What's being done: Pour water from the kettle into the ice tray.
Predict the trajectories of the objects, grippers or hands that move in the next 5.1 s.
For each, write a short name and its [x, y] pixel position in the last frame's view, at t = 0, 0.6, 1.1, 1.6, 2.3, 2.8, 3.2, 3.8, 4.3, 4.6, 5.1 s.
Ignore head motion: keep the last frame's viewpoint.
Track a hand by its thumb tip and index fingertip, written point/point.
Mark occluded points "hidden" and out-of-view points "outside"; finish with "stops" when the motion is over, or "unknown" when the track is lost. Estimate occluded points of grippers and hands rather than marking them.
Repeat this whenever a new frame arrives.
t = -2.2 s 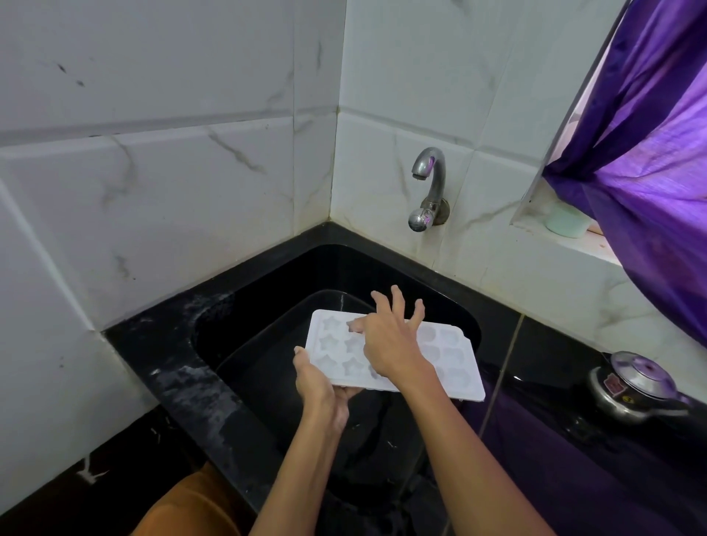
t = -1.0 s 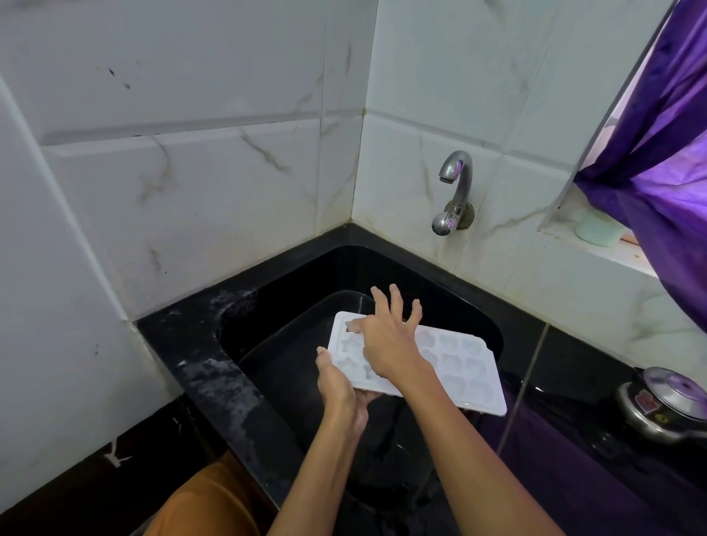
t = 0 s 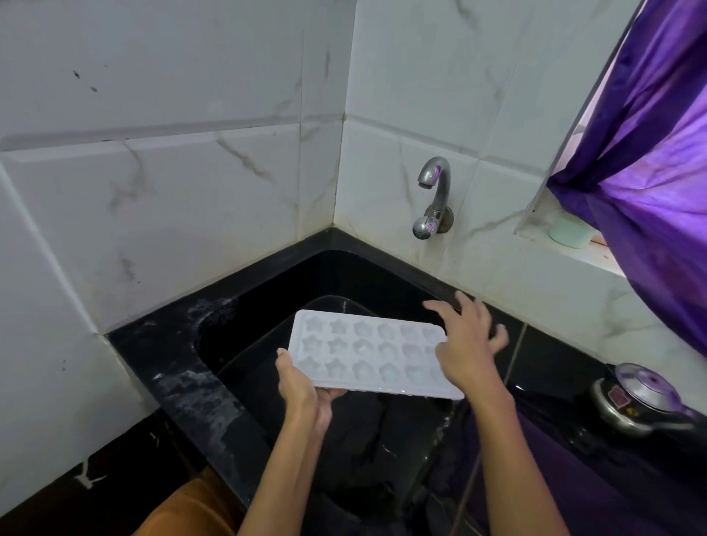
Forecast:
white plastic ice tray: [373, 354] [371, 357] [371, 360] [372, 360] [371, 363] [374, 363] [376, 365] [381, 364] stops
left hand: [283, 347]/[321, 341] [283, 350]/[318, 344] [284, 352]/[319, 346] [288, 353]/[319, 348] stops
right hand: [458, 352]/[427, 300] [474, 385]/[431, 343] [475, 390]/[428, 349] [467, 389]/[428, 355] [441, 383]/[409, 369] [445, 388]/[414, 364] [442, 383]/[418, 359] [428, 386]/[390, 353] stops

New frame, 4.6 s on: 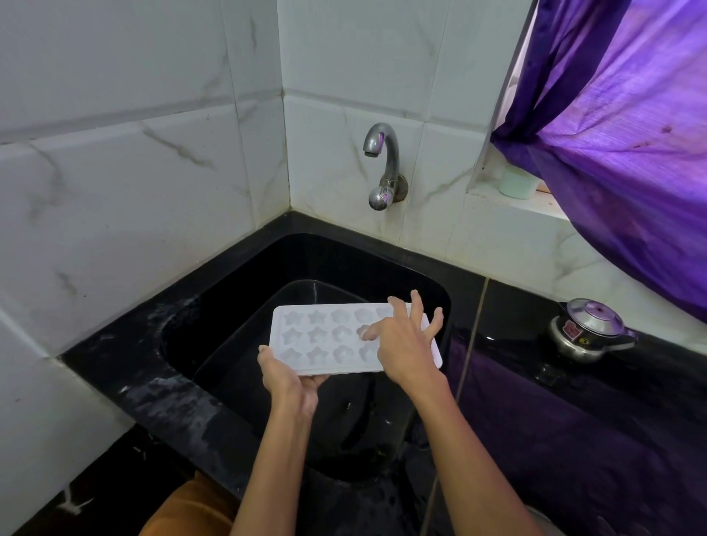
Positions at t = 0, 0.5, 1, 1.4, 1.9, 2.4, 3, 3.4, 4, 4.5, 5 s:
right hand: [396, 348]/[358, 328] [398, 350]/[358, 327] [397, 346]/[368, 324] [381, 346]/[349, 323] [375, 350]/[334, 329] [375, 350]/[334, 327] [376, 349]/[340, 330] [358, 344]/[325, 323] [344, 347]/[316, 332] [335, 348]/[315, 334] [349, 342]/[321, 322]

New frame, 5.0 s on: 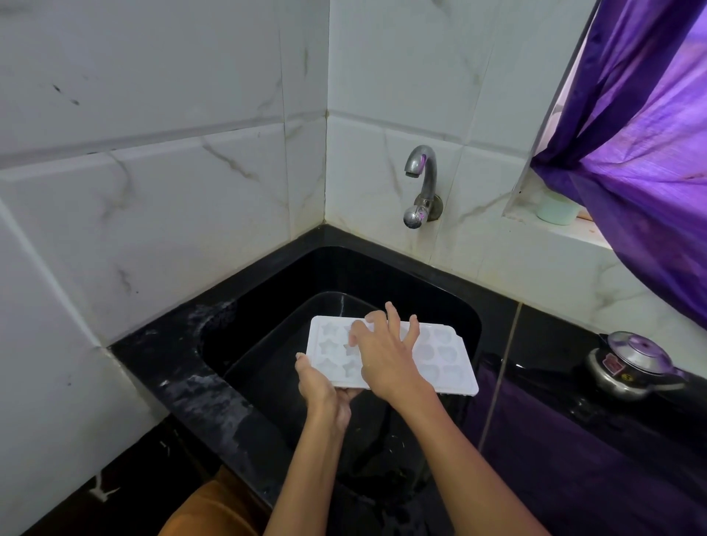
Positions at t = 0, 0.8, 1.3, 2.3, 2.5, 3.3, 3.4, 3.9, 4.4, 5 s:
white plastic ice tray: [389, 355] [387, 353] [370, 349] [360, 343] [359, 344] [361, 344] [361, 343] [365, 343] [380, 336] [385, 337]
left hand: [303, 351]/[336, 346] [304, 350]/[331, 348] [285, 351]/[317, 341] [281, 349]/[307, 333] [282, 350]/[306, 334] [282, 350]/[309, 336] [282, 349]/[309, 335] [286, 346]/[314, 333] [303, 338]/[330, 324] [304, 335]/[333, 323]
right hand: [379, 356]/[353, 334] [334, 363]/[320, 339] [441, 348]/[405, 317] [455, 375]/[420, 345] [451, 371]/[421, 351] [456, 373]/[426, 356] [454, 372]/[421, 350] [441, 375]/[404, 353] [458, 376]/[417, 345] [467, 378]/[424, 354]

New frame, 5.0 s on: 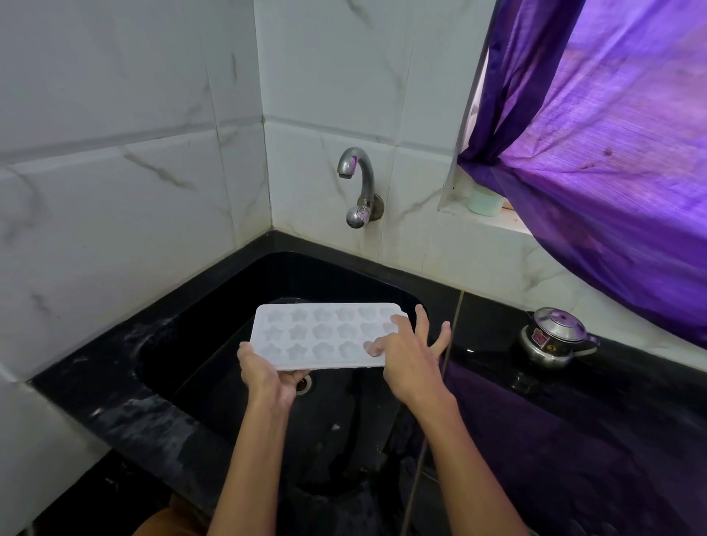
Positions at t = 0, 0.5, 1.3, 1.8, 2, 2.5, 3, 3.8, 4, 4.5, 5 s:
white plastic ice tray: [331, 336] [336, 339] [337, 341] [338, 344] [342, 341] [340, 342] [344, 342] stops
left hand: [248, 343]/[278, 328] [251, 347]/[283, 334] [251, 348]/[283, 337] [252, 350]/[284, 337] [255, 349]/[287, 336] [257, 350]/[286, 336] [258, 348]/[289, 335] [260, 348]/[292, 338] stops
right hand: [409, 365]/[369, 347] [384, 367]/[344, 351] [382, 370]/[343, 354] [379, 371]/[344, 358] [385, 367]/[351, 352] [366, 372]/[323, 357] [364, 372]/[326, 356] [370, 368]/[336, 348] [351, 369]/[315, 351] [331, 374]/[306, 355] [323, 371]/[304, 358]

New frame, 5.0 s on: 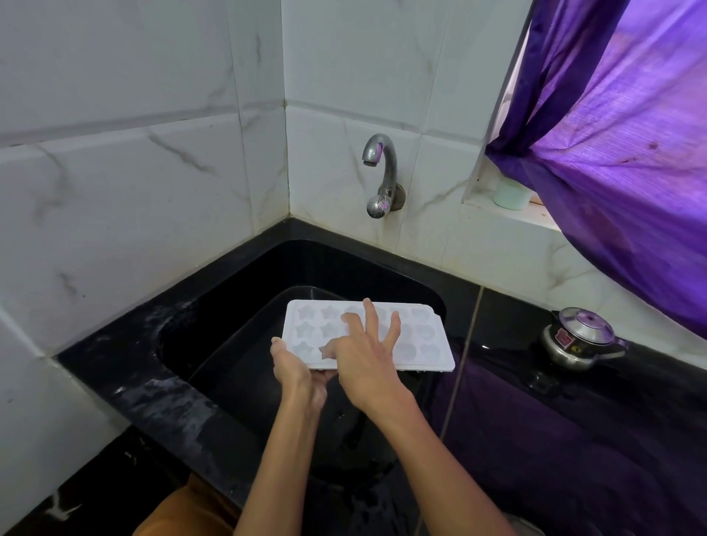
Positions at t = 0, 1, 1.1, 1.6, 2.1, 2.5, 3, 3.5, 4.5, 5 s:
white plastic ice tray: [367, 335] [372, 338] [372, 338] [357, 338] [358, 340] [377, 338] [376, 335] [390, 288] [389, 328] [495, 353]
left hand: [279, 336]/[312, 329] [287, 338]/[326, 339] [288, 337]/[325, 339] [271, 342]/[304, 332] [276, 349]/[307, 343] [308, 365]/[316, 385] [319, 363]/[329, 378] [327, 357]/[335, 372] [329, 357]/[328, 369] [405, 325]/[401, 331]
right hand: [341, 361]/[322, 348] [309, 360]/[299, 350] [308, 362]/[299, 349] [391, 318]/[394, 292] [423, 322]/[413, 336] [414, 305]/[416, 301] [386, 318]/[395, 289] [399, 311]/[410, 277] [415, 319]/[417, 298] [568, 360]/[570, 365]

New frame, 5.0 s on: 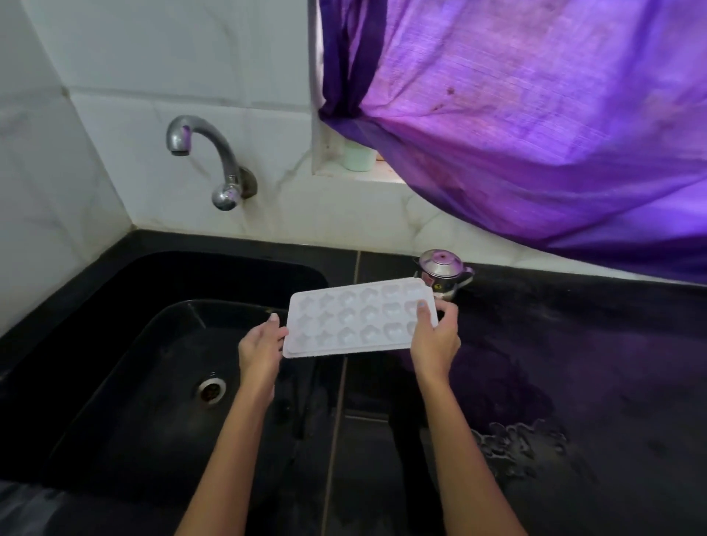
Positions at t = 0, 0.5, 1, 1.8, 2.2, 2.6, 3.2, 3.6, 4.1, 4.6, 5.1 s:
white plastic ice tray: [360, 318] [405, 334] [409, 338] [418, 348] stops
small steel kettle: [440, 273] [440, 273] [440, 273] [440, 273] [440, 273] [441, 278] [461, 273] [503, 293] [559, 340] [548, 351] [536, 347]
left hand: [277, 318]/[278, 324] [337, 339]/[331, 326] [341, 345]/[340, 331] [349, 353]/[347, 338] [365, 321]/[349, 304] [402, 312]/[391, 293] [426, 319]/[413, 297] [476, 344]/[458, 309] [545, 413]/[519, 374] [556, 414]/[524, 362] [556, 410]/[533, 360]
right hand: [425, 302]/[428, 305] [471, 332]/[471, 337] [471, 335]/[469, 345] [488, 344]/[495, 348] [465, 261]/[477, 266] [455, 268]/[465, 285] [474, 267]/[484, 283] [523, 281]/[528, 303] [586, 320]/[589, 352] [570, 330]/[578, 360] [555, 326]/[564, 349]

